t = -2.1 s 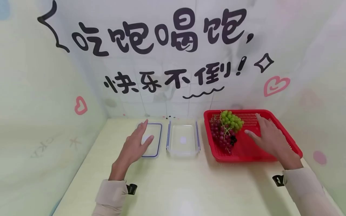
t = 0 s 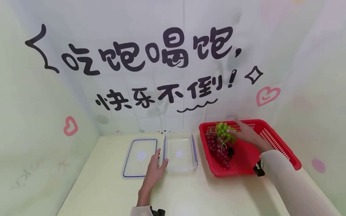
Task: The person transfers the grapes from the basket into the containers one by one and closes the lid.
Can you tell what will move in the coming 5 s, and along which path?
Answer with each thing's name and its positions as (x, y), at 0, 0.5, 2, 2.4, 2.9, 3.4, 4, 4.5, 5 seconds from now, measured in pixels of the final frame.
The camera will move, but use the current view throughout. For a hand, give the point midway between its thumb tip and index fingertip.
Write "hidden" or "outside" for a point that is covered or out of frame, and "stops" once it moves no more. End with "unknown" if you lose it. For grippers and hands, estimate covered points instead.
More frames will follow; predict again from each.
green grape bunch: (223, 131) (223, 131) (223, 133) (224, 133) (225, 131) (222, 128) (212, 125) (199, 125) (188, 130)
right hand: (223, 126) (221, 131) (221, 133) (222, 132) (221, 128) (218, 125) (209, 121) (196, 122) (185, 128)

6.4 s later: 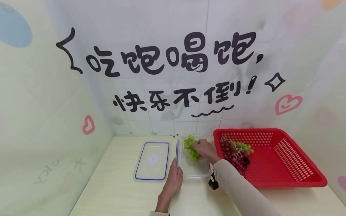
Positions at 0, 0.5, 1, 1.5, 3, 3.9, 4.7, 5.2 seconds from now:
right hand: (189, 145) (187, 147) (185, 148) (186, 147) (199, 134) (210, 133) (228, 139) (231, 145)

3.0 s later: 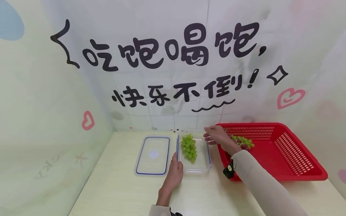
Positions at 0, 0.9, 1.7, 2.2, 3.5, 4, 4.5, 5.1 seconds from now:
right hand: (199, 130) (211, 129) (228, 134) (231, 140) (229, 142) (229, 144) (229, 142) (233, 137)

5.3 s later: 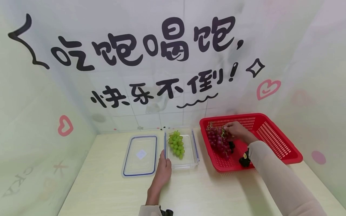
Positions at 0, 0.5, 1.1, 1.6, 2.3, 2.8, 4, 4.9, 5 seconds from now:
red grape bunch: (222, 142) (220, 139) (216, 135) (213, 129) (202, 127) (195, 133) (187, 144) stops
right hand: (218, 130) (218, 126) (215, 120) (211, 113) (199, 113) (192, 120) (182, 131) (184, 129) (184, 128)

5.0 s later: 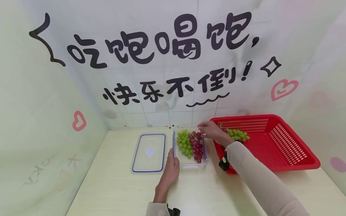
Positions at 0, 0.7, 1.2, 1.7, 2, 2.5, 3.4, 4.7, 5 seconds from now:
right hand: (193, 128) (203, 123) (214, 121) (220, 122) (221, 126) (220, 130) (215, 132) (216, 135) (216, 135)

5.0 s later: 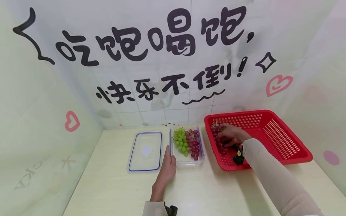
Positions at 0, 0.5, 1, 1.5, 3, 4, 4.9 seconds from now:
red grape bunch: (218, 137) (219, 136) (219, 134) (221, 131) (220, 124) (203, 125) (192, 139)
right hand: (212, 133) (213, 132) (215, 130) (217, 126) (215, 117) (197, 120) (187, 133)

